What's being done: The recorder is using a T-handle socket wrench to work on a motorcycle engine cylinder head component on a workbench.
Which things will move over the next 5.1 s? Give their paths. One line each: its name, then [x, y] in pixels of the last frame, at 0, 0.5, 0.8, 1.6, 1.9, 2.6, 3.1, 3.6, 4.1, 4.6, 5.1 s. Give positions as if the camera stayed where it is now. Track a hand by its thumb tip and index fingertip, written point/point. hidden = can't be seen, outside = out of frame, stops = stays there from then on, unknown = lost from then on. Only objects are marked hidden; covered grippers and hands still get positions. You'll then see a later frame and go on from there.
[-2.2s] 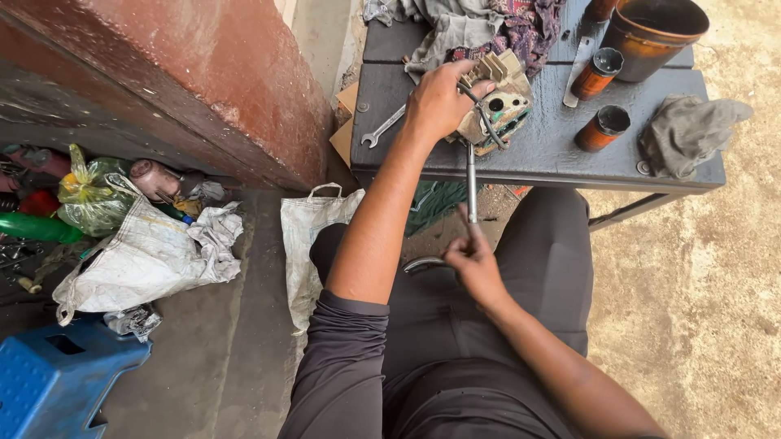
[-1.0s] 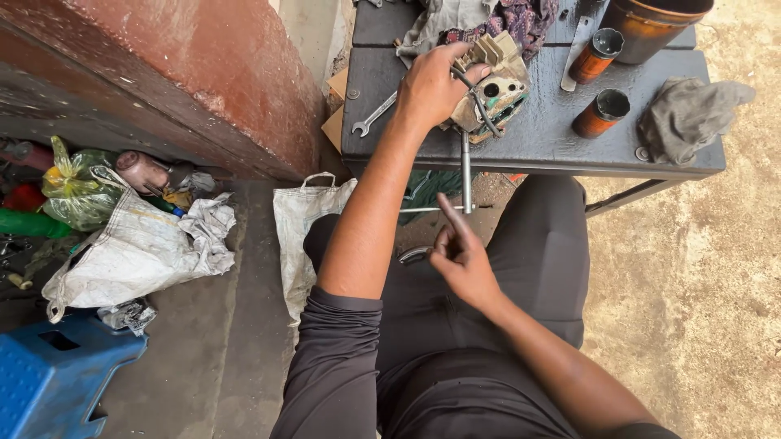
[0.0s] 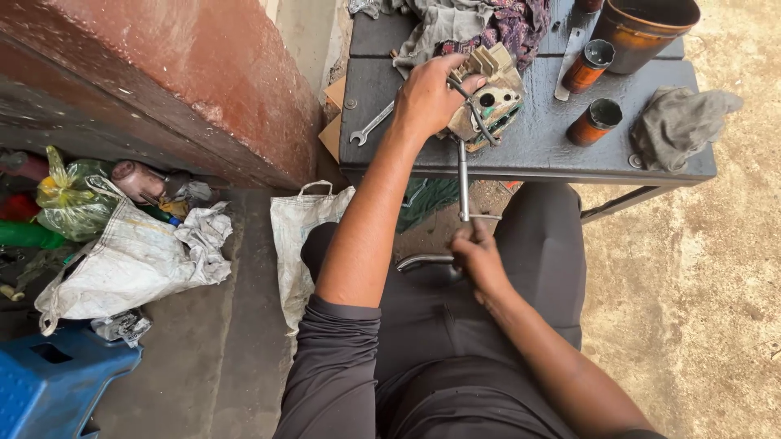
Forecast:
silver T-handle socket wrench: [464, 182] [465, 181] [466, 180] [463, 182] [464, 182] [465, 182] [461, 183] [464, 182] [462, 184] [476, 177] [477, 171]
right hand: [453, 246]/[467, 203] [472, 242]/[494, 185] [432, 265]/[435, 213] [441, 264]/[435, 206] [449, 258]/[475, 197] [443, 262]/[451, 203] [450, 257]/[475, 205] [445, 249]/[455, 209] [455, 251]/[474, 193] [473, 231]/[510, 184] [440, 266]/[455, 200]

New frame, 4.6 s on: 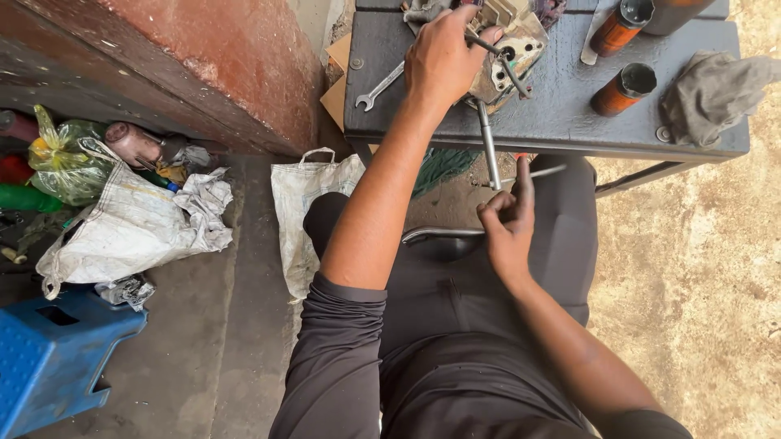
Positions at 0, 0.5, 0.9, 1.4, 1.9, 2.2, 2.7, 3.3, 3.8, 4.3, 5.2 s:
left hand: [499, 30]/[477, 10] [506, 21]/[482, 2] [493, 25]/[470, 4] [498, 27]/[475, 3] [493, 29]/[471, 5] [496, 27]/[471, 16] [490, 22]/[468, 27] stops
right hand: [483, 207]/[526, 157] [447, 243]/[466, 173] [485, 212]/[520, 153] [462, 233]/[468, 171] [492, 202]/[536, 149] [492, 202]/[535, 147] [454, 231]/[466, 167] [490, 204]/[525, 148] [467, 229]/[482, 177] [461, 215]/[481, 166] [479, 205]/[490, 180]

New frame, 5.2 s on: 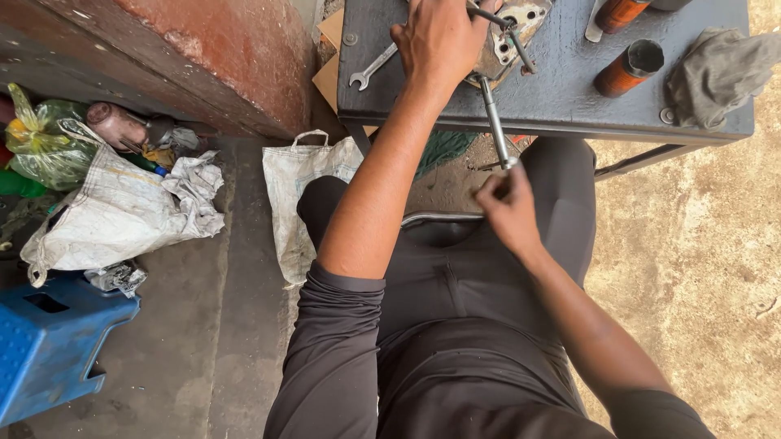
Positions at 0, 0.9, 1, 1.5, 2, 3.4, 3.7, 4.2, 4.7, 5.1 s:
right hand: [478, 191]/[490, 165] [502, 186]/[542, 131] [477, 211]/[488, 162] [495, 206]/[508, 154] [475, 205]/[483, 161] [464, 242]/[463, 178] [477, 222]/[483, 160] [494, 217]/[511, 151] [487, 202]/[504, 155] [470, 228]/[468, 180]

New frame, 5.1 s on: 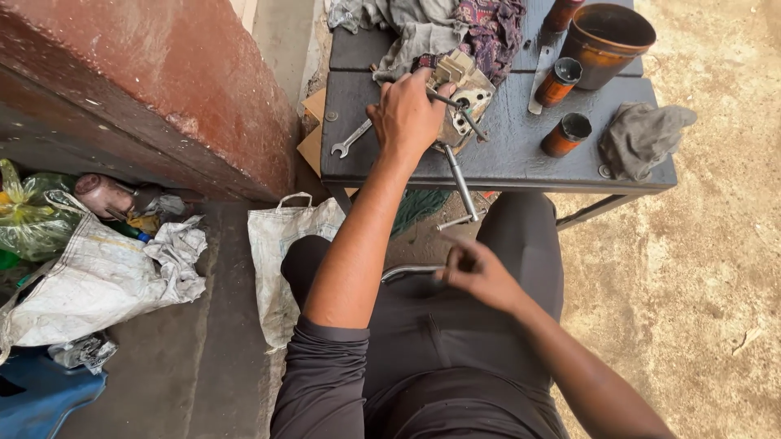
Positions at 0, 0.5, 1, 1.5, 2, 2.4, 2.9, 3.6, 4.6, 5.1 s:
right hand: [442, 278]/[437, 234] [441, 261]/[455, 215] [443, 269]/[455, 213] [435, 276]/[447, 219] [437, 250]/[470, 196] [434, 269]/[445, 212] [440, 263]/[462, 203] [437, 276]/[444, 215] [429, 295]/[423, 237] [434, 273]/[433, 244]

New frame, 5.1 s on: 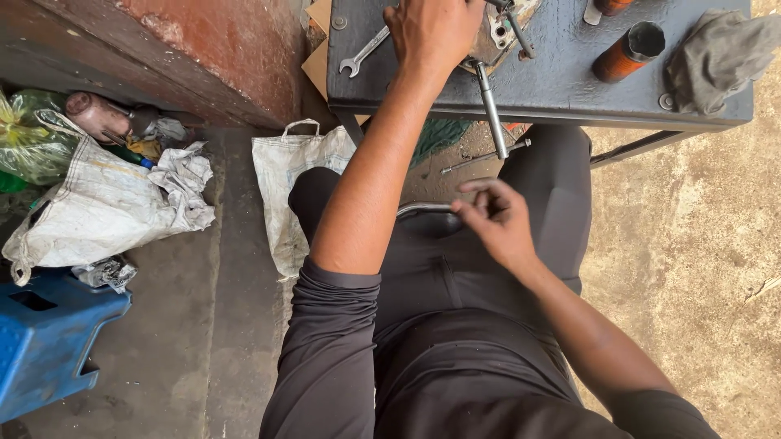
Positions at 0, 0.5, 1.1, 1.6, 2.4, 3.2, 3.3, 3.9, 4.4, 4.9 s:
metal engine cylinder head: [499, 19] [500, 18] [503, 12] [502, 11] [501, 10] [499, 10] [498, 10] [499, 5] stops
right hand: [450, 218]/[451, 186] [584, 121]/[571, 133] [459, 211]/[461, 149] [518, 181]/[547, 120] [507, 179]/[540, 118] [497, 185]/[530, 135] [449, 221]/[450, 164] [500, 176]/[537, 123] [457, 209]/[461, 158] [447, 220]/[472, 156]

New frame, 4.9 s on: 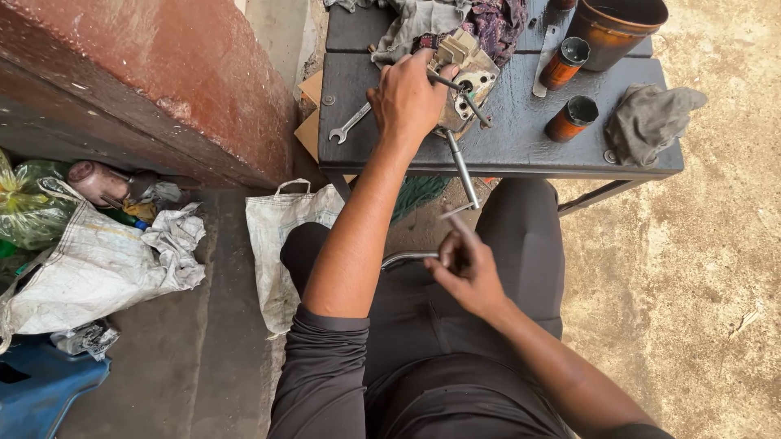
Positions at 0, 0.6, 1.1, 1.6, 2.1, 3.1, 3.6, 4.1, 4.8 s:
crumpled grey rag: [648, 122] [648, 122] [648, 122] [648, 122] [648, 122] [648, 122] [648, 122] [651, 104] [629, 120]
right hand: [430, 264]/[448, 206] [440, 242]/[451, 196] [438, 265]/[444, 199] [465, 224]/[500, 169] [437, 268]/[438, 203] [438, 241]/[471, 185] [486, 220]/[499, 193] [644, 116]/[654, 112] [643, 97]/[649, 117]

